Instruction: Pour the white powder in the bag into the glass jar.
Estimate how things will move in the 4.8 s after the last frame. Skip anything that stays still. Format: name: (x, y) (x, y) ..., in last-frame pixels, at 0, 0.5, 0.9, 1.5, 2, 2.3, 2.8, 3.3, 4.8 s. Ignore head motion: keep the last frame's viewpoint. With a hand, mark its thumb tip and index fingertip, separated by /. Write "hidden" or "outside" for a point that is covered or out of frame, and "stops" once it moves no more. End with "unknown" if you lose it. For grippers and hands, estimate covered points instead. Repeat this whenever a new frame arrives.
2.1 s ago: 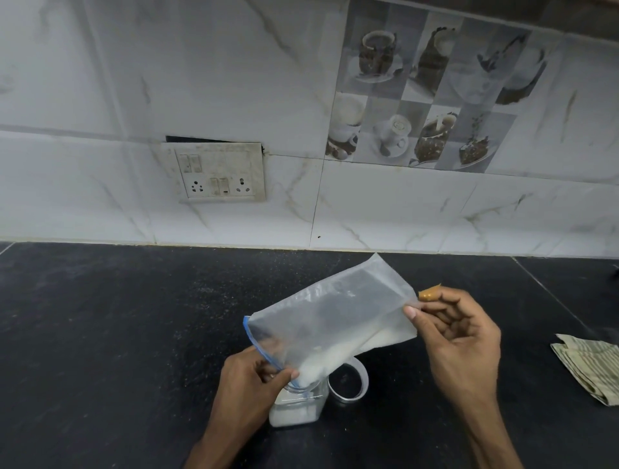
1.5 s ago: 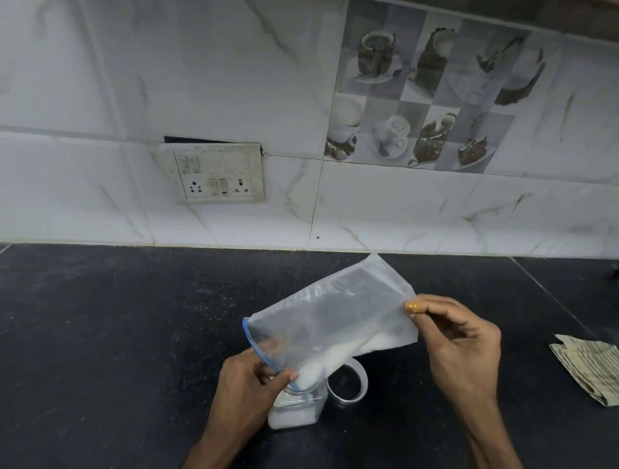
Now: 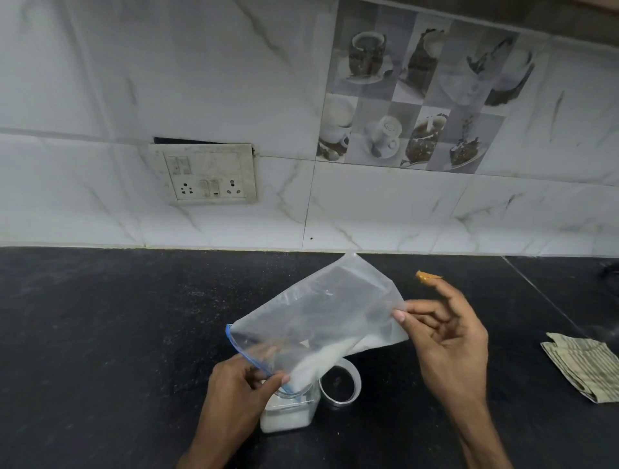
right hand: (392, 315)/(419, 274) (392, 315)/(412, 282) (392, 313)/(410, 284) (387, 318)/(383, 302) (378, 324)/(396, 293) (383, 327)/(405, 304) (384, 324)/(411, 306) (377, 326)/(411, 312) (385, 327)/(413, 324)

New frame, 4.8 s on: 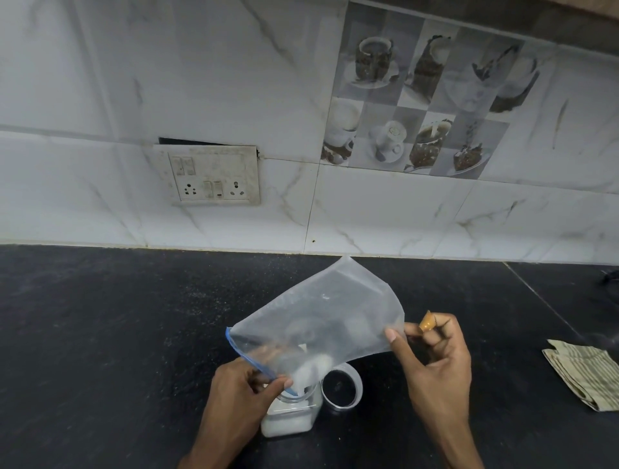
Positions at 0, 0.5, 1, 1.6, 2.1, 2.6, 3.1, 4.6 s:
right hand: (390, 333)/(418, 331) (393, 330)/(421, 332) (391, 328)/(416, 332) (368, 348)/(396, 322) (373, 349)/(396, 328) (373, 348)/(395, 328) (370, 344)/(393, 324) (367, 343)/(387, 324)

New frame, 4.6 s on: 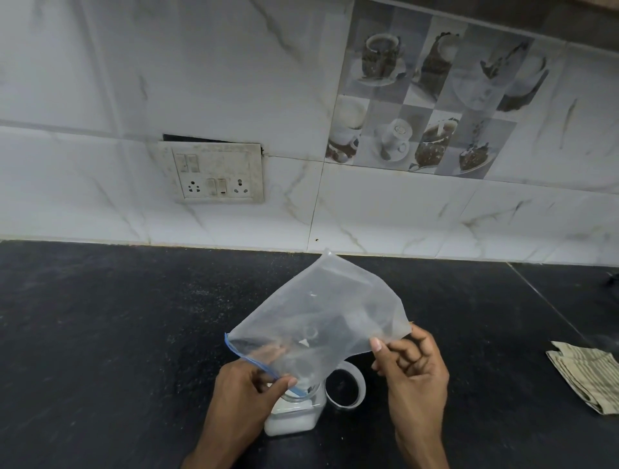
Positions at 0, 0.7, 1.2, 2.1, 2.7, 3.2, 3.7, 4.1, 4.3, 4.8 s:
clear zip bag with blue seal: (320, 321) (317, 321) (322, 317) (312, 336) (324, 322) (333, 302) (305, 288) (282, 244) (290, 241) (285, 253)
left hand: (295, 384)/(287, 381) (297, 384)/(292, 368) (296, 385)/(291, 377) (299, 384)/(293, 371) (296, 386)/(285, 357) (290, 362)/(284, 318) (239, 269)/(236, 253) (228, 214)/(262, 192) (232, 181)/(205, 103) (236, 245)/(213, 220)
right hand: (373, 343)/(393, 324) (333, 357)/(346, 338) (331, 344)/(333, 359) (303, 370)/(315, 354) (323, 359)/(330, 362) (370, 336)/(379, 312) (342, 336)/(354, 303) (298, 285)/(316, 240) (326, 247)/(317, 245) (330, 267)/(352, 242)

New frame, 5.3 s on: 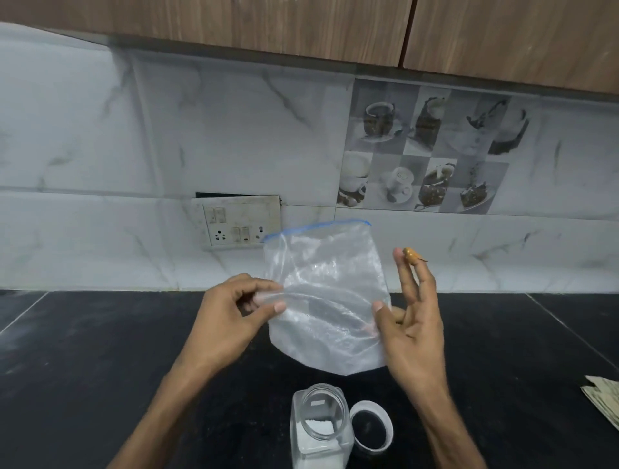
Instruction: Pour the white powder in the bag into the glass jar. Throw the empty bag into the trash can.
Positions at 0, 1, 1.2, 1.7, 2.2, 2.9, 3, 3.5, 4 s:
clear zip bag with blue seal: (325, 297) (312, 341) (295, 347) (287, 345) (175, 461) outside outside outside hidden
left hand: (282, 305)/(283, 285) (302, 347)/(286, 307) (270, 341)/(278, 311) (267, 362)/(260, 351) outside outside outside outside (328, 406)/(311, 359)
right hand: (376, 305)/(401, 251) (316, 329)/(315, 316) (327, 339)/(321, 336) (315, 342)/(315, 321) (217, 468)/(208, 464) outside outside outside (336, 385)/(335, 372)

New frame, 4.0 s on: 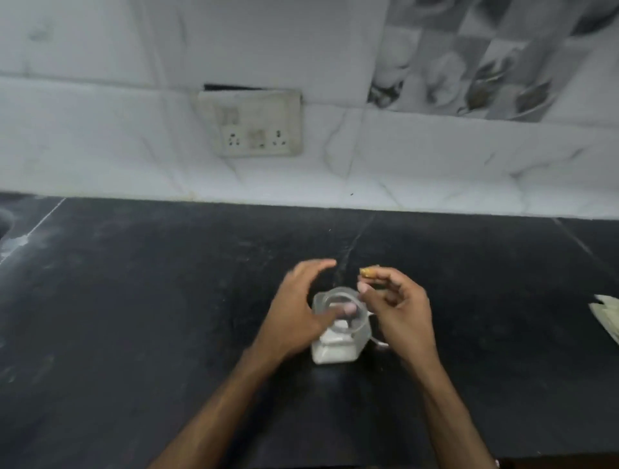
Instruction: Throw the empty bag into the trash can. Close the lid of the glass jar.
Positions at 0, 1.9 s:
round metal-rimmed jar lid: (378, 333) (330, 271)
square glass jar: (340, 329) (326, 303)
left hand: (353, 304)/(336, 263) (351, 311)/(314, 242)
right hand: (360, 287)/(361, 275) (315, 289)/(326, 253)

